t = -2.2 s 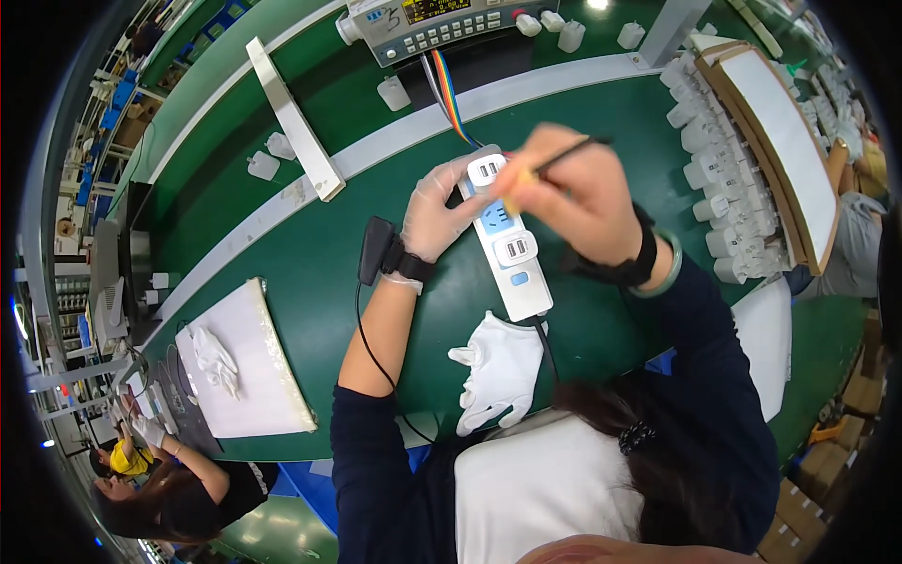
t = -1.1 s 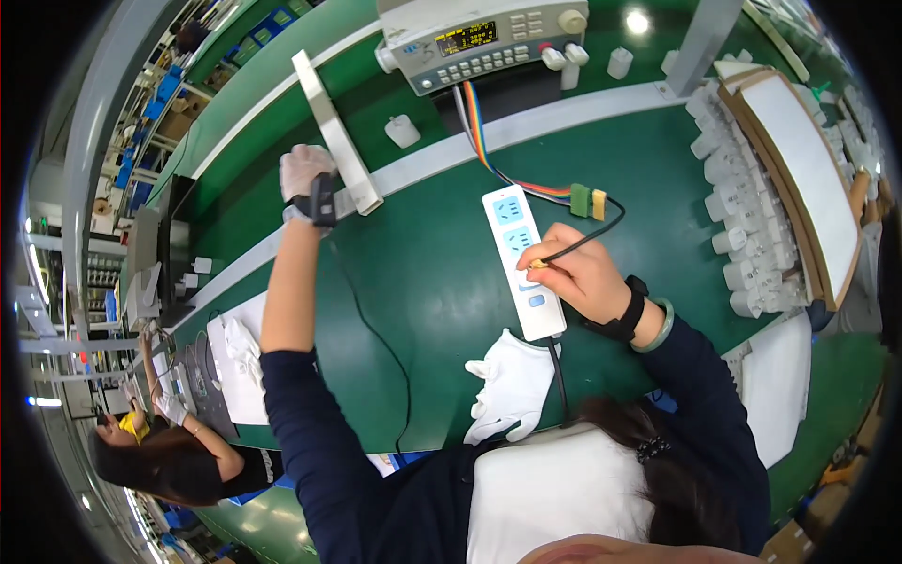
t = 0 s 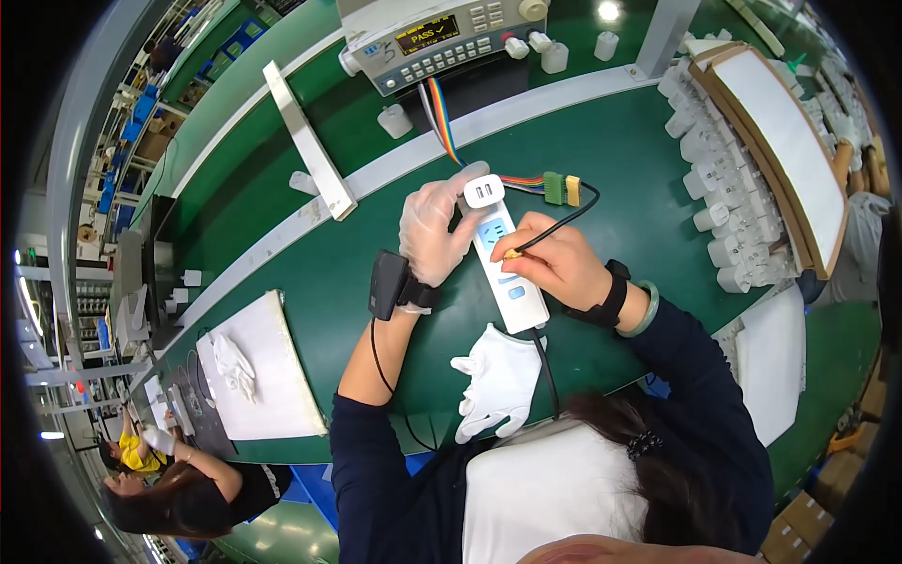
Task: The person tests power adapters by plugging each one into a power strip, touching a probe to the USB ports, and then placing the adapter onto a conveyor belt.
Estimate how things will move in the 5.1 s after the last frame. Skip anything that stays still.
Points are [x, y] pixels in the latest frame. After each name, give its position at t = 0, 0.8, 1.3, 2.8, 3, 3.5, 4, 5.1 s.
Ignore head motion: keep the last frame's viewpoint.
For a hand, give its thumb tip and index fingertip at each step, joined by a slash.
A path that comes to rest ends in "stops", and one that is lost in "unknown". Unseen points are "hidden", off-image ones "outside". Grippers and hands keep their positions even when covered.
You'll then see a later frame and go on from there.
black cable probe with yellow tip: [510, 255] [512, 253] [514, 252] [486, 173] [486, 170] [477, 170] stops
white USB power adapter: [303, 182] [303, 182] [303, 182] [292, 180] [393, 213] [509, 254] [509, 265] [509, 264]
left hand: [484, 208]/[480, 171] [476, 203]/[471, 165] [492, 266]/[488, 216] [289, 188]/[289, 177] [394, 228]/[378, 181] [504, 276]/[509, 235] [513, 283]/[512, 237] [506, 273]/[507, 226]

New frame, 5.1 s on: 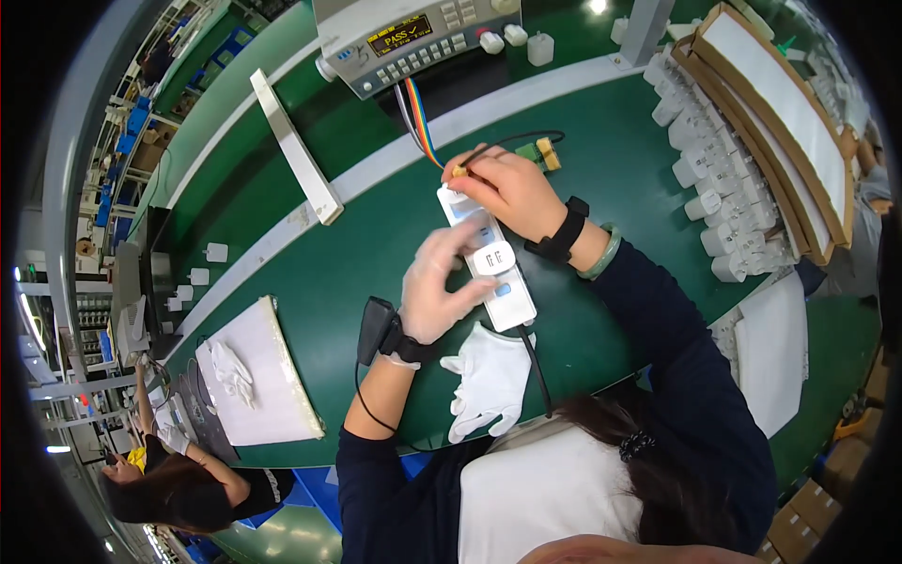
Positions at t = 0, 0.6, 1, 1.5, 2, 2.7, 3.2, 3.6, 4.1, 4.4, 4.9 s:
black cable probe with yellow tip: [459, 171] [516, 217] [503, 247] [506, 245] [509, 252] [492, 247] [495, 250] [471, 157] [466, 168] [478, 170] [474, 176]
white USB power adapter: [458, 193] [468, 184] [426, 169] [366, 131] [366, 131] [366, 131] [366, 131] [366, 131] hidden hidden hidden
white USB power adapter: [492, 259] [493, 260] [493, 260] [493, 260] [493, 260] [493, 260] [485, 261] [500, 255] [334, 140] [359, 133] [359, 133]
white USB power adapter: [216, 252] [216, 252] [216, 252] [216, 252] [287, 223] [449, 178] [454, 193] stops
white USB power adapter: [199, 276] [199, 276] [199, 276] [199, 276] [199, 276] [199, 276] [199, 276] [199, 276] [199, 276] [199, 276] [244, 203]
left hand: [491, 268]/[489, 220] [476, 206]/[464, 172] [450, 190]/[427, 149] [343, 151]/[334, 128] [245, 230]/[238, 222] [459, 192]/[448, 145] [490, 271]/[487, 224] [505, 275]/[508, 237] [336, 143]/[324, 113] [289, 150]/[281, 127] [270, 201]/[258, 182]
right hand: [459, 184]/[456, 178] [513, 222]/[503, 219] [500, 259]/[492, 250] [503, 262]/[493, 251] [501, 274]/[493, 256] [490, 271]/[482, 255] [497, 257]/[489, 243] [469, 173]/[467, 174] [466, 181]/[464, 179] [476, 184]/[469, 183] [472, 190]/[478, 192]

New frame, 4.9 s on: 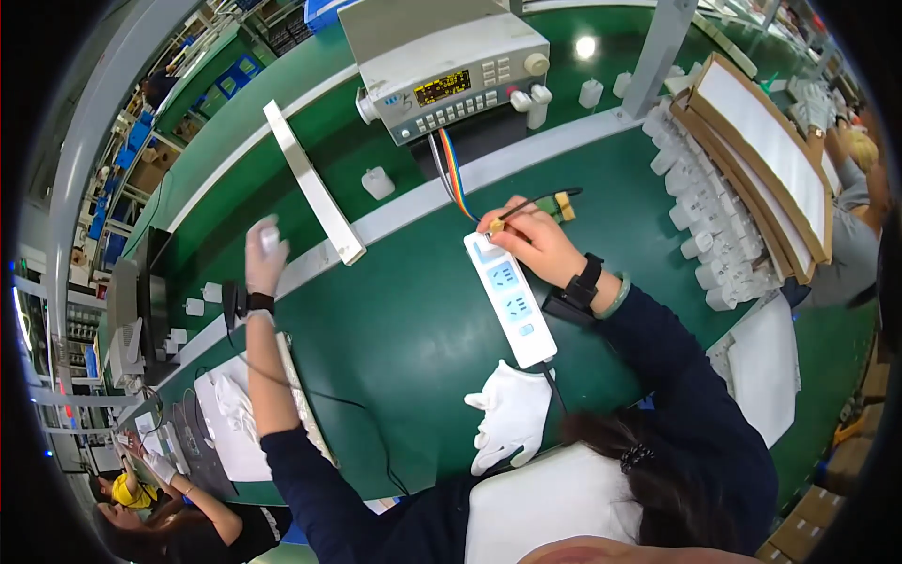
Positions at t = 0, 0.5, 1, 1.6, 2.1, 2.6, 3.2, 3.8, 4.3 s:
black cable probe with yellow tip: [496, 224] [484, 216] [483, 219] [527, 280] [535, 282] [533, 290] [521, 291] [522, 287] [545, 283]
white USB power adapter: [486, 243] [486, 243] [486, 243] [468, 222] [390, 174] stops
white USB power adapter: [269, 237] [516, 291] [512, 303] stops
white USB power adapter: [213, 292] [213, 292] [213, 292] [213, 292] [213, 292] [315, 264] [479, 230] [487, 231] [487, 237]
left hand: [284, 239]/[271, 218] [513, 305]/[517, 256] [482, 258]/[470, 214] [477, 242]/[466, 201] [352, 186]/[341, 162] [242, 256]/[236, 256] [479, 243]/[484, 199] [490, 249]/[500, 210] [516, 323]/[518, 280]
right hand: [495, 237]/[499, 239] [483, 234]/[471, 223] [488, 235]/[485, 230] [524, 295]/[518, 287] [528, 297]/[522, 291] [529, 302]/[521, 297] [519, 303]/[513, 294] [519, 299]/[513, 289] [536, 294]/[526, 283]

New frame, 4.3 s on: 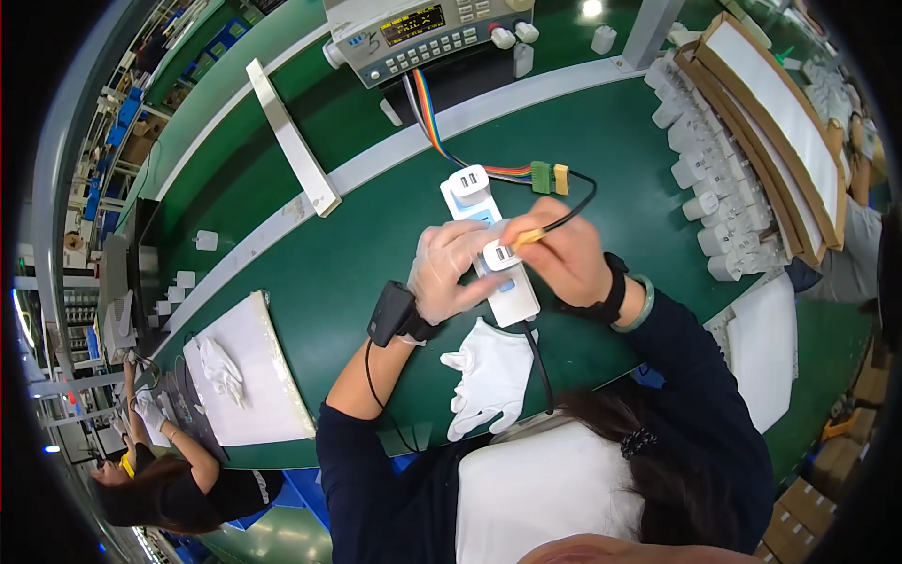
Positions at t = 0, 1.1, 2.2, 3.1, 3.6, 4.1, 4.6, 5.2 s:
black cable probe with yellow tip: [528, 237] [506, 249] [507, 251] [482, 171] [478, 171] [477, 169] [464, 171] [467, 169]
white USB power adapter: [500, 255] [495, 260] [497, 261] [392, 149] [367, 120] stops
white USB power adapter: [206, 241] [206, 241] [206, 241] [206, 241] [206, 241] [291, 175] [499, 253] [495, 259]
left hand: [500, 280]/[502, 233] [506, 274]/[506, 234] [501, 276]/[510, 233] [403, 167]/[381, 121] [296, 145]/[292, 139] [308, 189]/[306, 163] [506, 279]/[499, 230] [467, 202]/[455, 153]
right hand: [518, 248]/[507, 236] [503, 265]/[492, 252] [504, 267]/[495, 254] [479, 185]/[474, 180] [474, 183]/[468, 182] [475, 184]/[478, 185] [465, 188]/[461, 183] [465, 181]/[461, 171]

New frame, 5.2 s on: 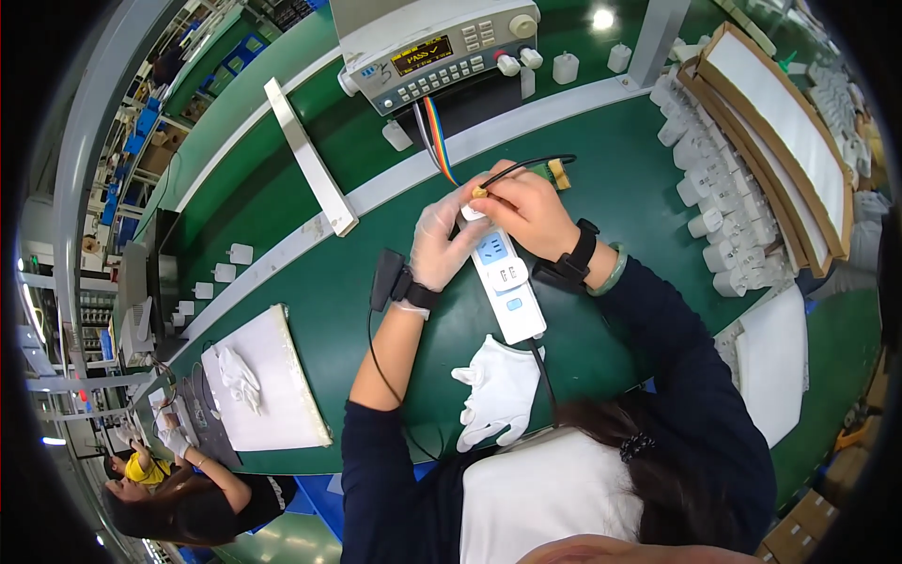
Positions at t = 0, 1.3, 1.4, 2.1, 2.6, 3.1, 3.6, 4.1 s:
black cable probe with yellow tip: [478, 192] [527, 264] [507, 271] [508, 270] [511, 268] [511, 267] [501, 179] [492, 182]
white USB power adapter: [474, 210] [400, 136] [400, 136] [400, 136] [400, 136] [400, 136] [400, 136] hidden
white USB power adapter: [506, 275] [506, 275] [506, 275] [506, 275] [506, 275] [506, 275] [509, 273] [371, 141]
white USB power adapter: [240, 254] [240, 254] [219, 273] [480, 197] [477, 194] [480, 207] stops
left hand: [479, 222]/[467, 175] [281, 207]/[280, 209] [258, 243]/[250, 239] [483, 217]/[478, 168] [486, 213]/[483, 174] [479, 236]/[472, 192] [519, 289]/[520, 255] [381, 152]/[359, 121]
right hand: [476, 203]/[473, 193] [522, 277]/[516, 270] [505, 280]/[500, 274] [506, 282]/[501, 273] [509, 280]/[503, 272] [510, 279]/[504, 270] [494, 196]/[493, 197] [487, 198]/[490, 200]

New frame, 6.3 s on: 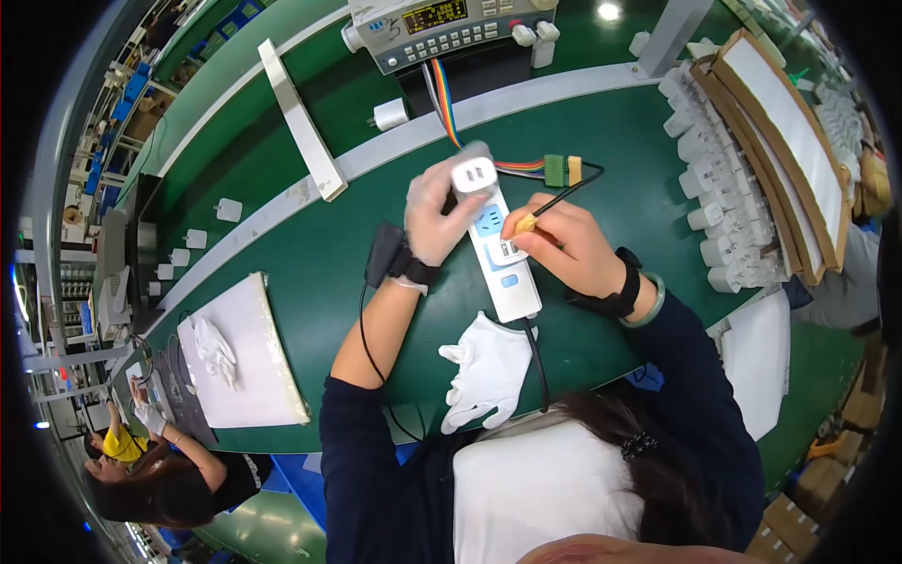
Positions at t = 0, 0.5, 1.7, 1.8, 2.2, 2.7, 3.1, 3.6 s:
black cable probe with yellow tip: [526, 223] [521, 245] [515, 246] [514, 246] [518, 245] [485, 151] [501, 148] [493, 166]
white USB power adapter: [474, 176] [354, 119] [392, 93] [392, 93] [392, 93] [392, 93] hidden hidden
white USB power adapter: [505, 250] [505, 250] [505, 250] [505, 250] [504, 256] [515, 251] [436, 192] [365, 123]
white USB power adapter: [228, 210] [228, 210] [478, 174] [491, 178] [476, 182] stops
left hand: [479, 198]/[469, 159] [347, 129]/[339, 100] [478, 194]/[479, 148] [491, 205]/[496, 155] [508, 275]/[513, 219] [517, 273]/[522, 234] [442, 211]/[436, 170] [364, 128]/[348, 102]
right hand: [521, 235]/[515, 231] [517, 257]/[511, 250] [510, 263]/[504, 250] [510, 259]/[503, 245] [514, 260]/[505, 249] [485, 162]/[482, 164] [494, 164]/[493, 166] [487, 180]/[485, 175]

